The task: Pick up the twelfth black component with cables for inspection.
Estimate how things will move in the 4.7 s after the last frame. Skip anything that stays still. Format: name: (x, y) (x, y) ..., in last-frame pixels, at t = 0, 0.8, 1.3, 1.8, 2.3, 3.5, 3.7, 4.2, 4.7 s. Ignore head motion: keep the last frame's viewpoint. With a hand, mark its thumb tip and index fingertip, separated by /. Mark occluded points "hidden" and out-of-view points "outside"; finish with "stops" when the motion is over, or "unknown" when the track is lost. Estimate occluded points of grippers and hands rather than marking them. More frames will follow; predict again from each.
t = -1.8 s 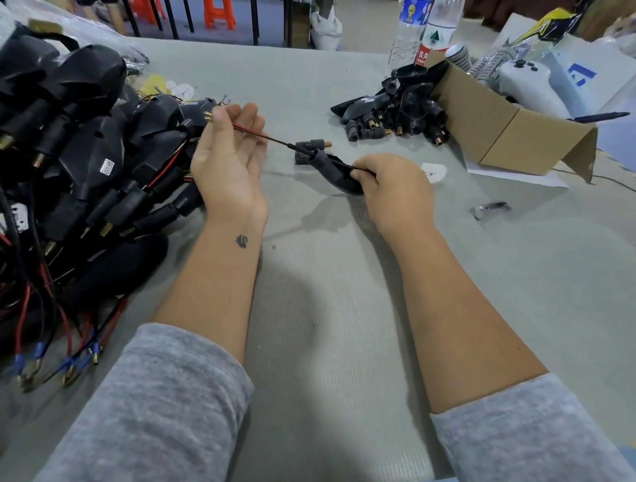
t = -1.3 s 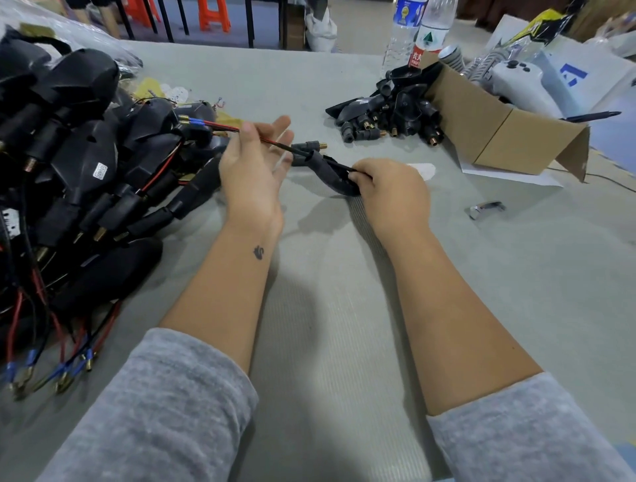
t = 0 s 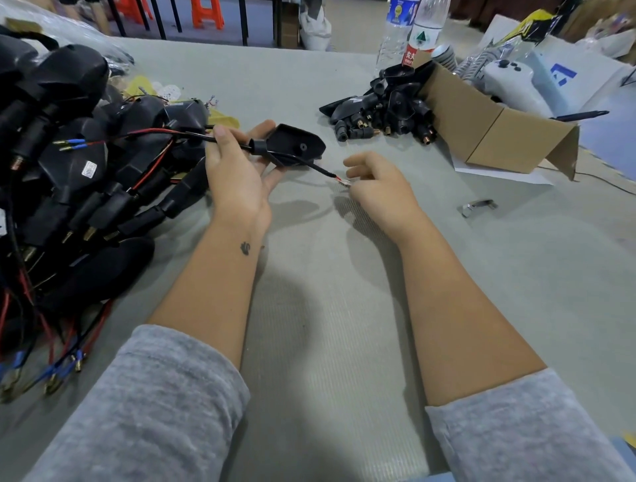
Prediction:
black lamp housing with LED board and cable: (293, 145) (315, 169) (313, 166) (319, 171) (318, 167) (345, 230) (346, 253) (360, 266) (334, 312)
left hand: (220, 127)/(245, 138) (296, 145)/(301, 143) (313, 169)/(304, 145) (298, 150)/(307, 149) (275, 129)/(298, 142) (313, 133)/(319, 189) (249, 135)/(283, 143) (223, 144)/(237, 135) (279, 151)/(292, 149)
right hand: (356, 194)/(338, 167) (331, 161)/(330, 169) (320, 165)/(306, 166) (327, 174)/(335, 170) (319, 174)/(327, 162) (324, 157)/(321, 180) (298, 190)/(305, 208) (290, 224)/(293, 241) (303, 168)/(303, 144)

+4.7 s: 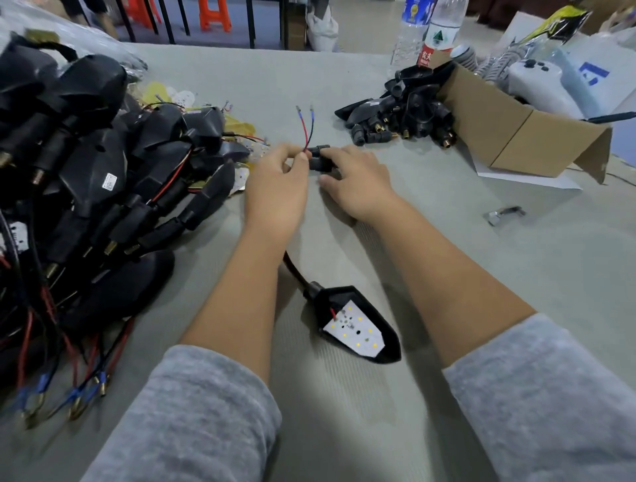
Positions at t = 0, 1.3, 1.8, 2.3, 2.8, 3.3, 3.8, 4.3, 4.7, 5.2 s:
black lamp housing with LED board and cable: (356, 324) (347, 363) (348, 365) (349, 368) (348, 370) (345, 380) (345, 391) (346, 392) (349, 387) (346, 387)
black stem with brass threaded tip: (321, 164) (333, 167) (354, 157) (370, 157) (346, 162) (357, 160) (348, 164) (354, 168) (363, 165) (366, 164)
left hand: (299, 159)/(312, 157) (302, 155)/(311, 160) (330, 158)/(330, 160) (337, 164)/(339, 164) (322, 159)/(326, 168) (320, 173)/(311, 155) (330, 178)/(312, 159) (300, 142)/(309, 135) (323, 156)/(330, 159) (328, 174)/(339, 180)
right hand: (321, 175)/(321, 150) (330, 168)/(335, 178) (358, 155)/(361, 157) (381, 139)/(366, 158) (350, 149)/(343, 155) (362, 146)/(357, 143) (359, 146)/(356, 141) (375, 153)/(357, 156) (384, 157)/(366, 155) (387, 154)/(369, 153)

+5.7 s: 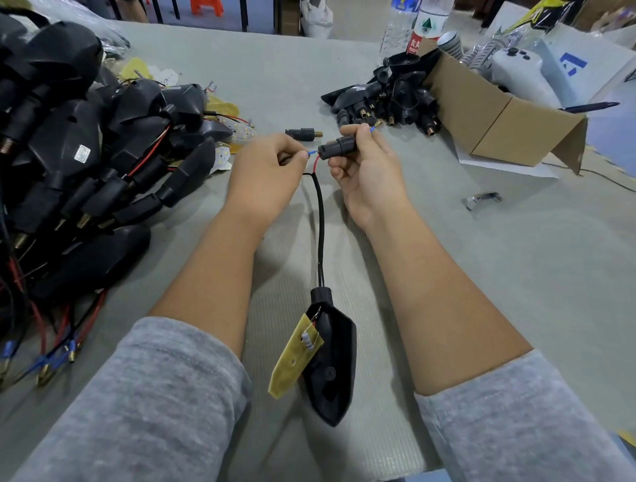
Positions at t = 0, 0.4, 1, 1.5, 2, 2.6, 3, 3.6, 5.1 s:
black lamp housing with LED board and cable: (327, 361) (326, 364) (327, 375) (329, 374) (331, 369) (333, 368) (334, 363) (284, 312) (277, 236)
black stem with brass threaded tip: (338, 147) (326, 144) (322, 146) (325, 143) (336, 141) (336, 140) (338, 140) (348, 149) (339, 145)
left hand: (301, 152)/(308, 157) (300, 143)/(307, 144) (301, 146)/(308, 140) (302, 143)/(306, 138) (305, 154)/(308, 144) (318, 154)/(315, 144) (320, 151)/(316, 148) (325, 163)/(330, 162) (315, 157)/(311, 150)
right hand: (360, 131)/(341, 135) (349, 128)/(331, 132) (328, 140)/(331, 134) (332, 138)/(336, 134) (341, 134)/(347, 135) (342, 129)/(351, 137) (346, 126)/(348, 134) (354, 130)/(356, 137) (338, 131)/(340, 132)

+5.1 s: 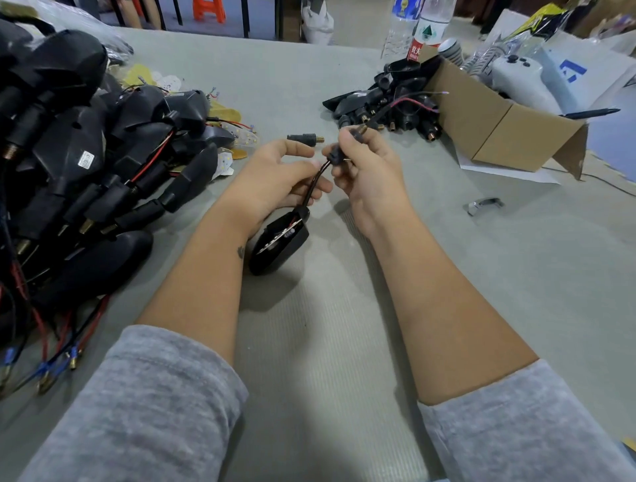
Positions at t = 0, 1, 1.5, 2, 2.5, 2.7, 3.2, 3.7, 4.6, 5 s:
black lamp housing with LED board and cable: (279, 241) (286, 211) (292, 167) (295, 160) (303, 158) (297, 155) (299, 159) (287, 160) (267, 130) outside
black stem with brass threaded tip: (341, 151) (360, 141) (385, 141) (377, 144) (388, 143) (377, 144) (355, 148) (349, 151) (334, 144) (258, 67)
left hand: (317, 162)/(313, 156) (318, 156)/(313, 156) (308, 168)/(298, 142) (302, 154)/(306, 144) (293, 160)/(301, 144) (285, 160)/(291, 139) (289, 163)/(299, 136) (278, 164)/(287, 140) (318, 146)/(338, 159) (270, 79)/(284, 106)
right hand: (341, 137)/(342, 138) (339, 143)/(351, 133) (359, 135)/(368, 134) (366, 131)/(361, 131) (380, 128)/(376, 134) (386, 130)/(368, 136) (358, 134)/(345, 143) (380, 134)/(362, 135) (363, 143)/(352, 148) (289, 120)/(275, 114)

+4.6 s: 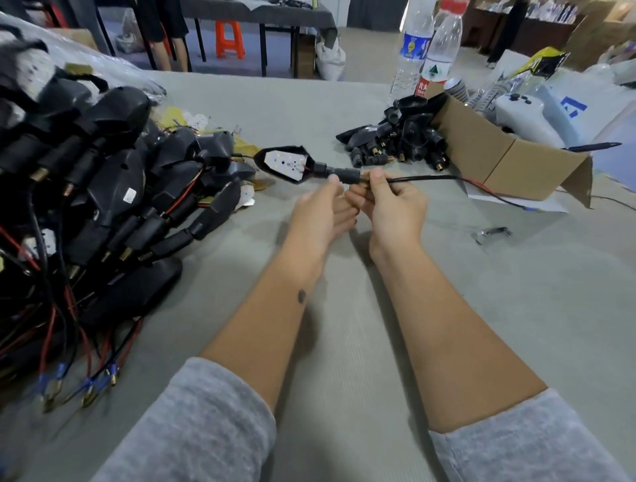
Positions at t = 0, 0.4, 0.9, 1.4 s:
black lamp housing with LED board and cable: (285, 164) (248, 55) outside (6, 65)
black stem with brass threaded tip: (347, 176) (280, 115) (15, 10) hidden
left hand: (331, 178)/(350, 189) (290, 124)/(303, 146) (30, 21)/(41, 88) (56, 120)/(4, 122)
right hand: (374, 174)/(363, 179) (307, 158)/(295, 154) (54, 156)/(31, 133) (254, 157)/(212, 146)

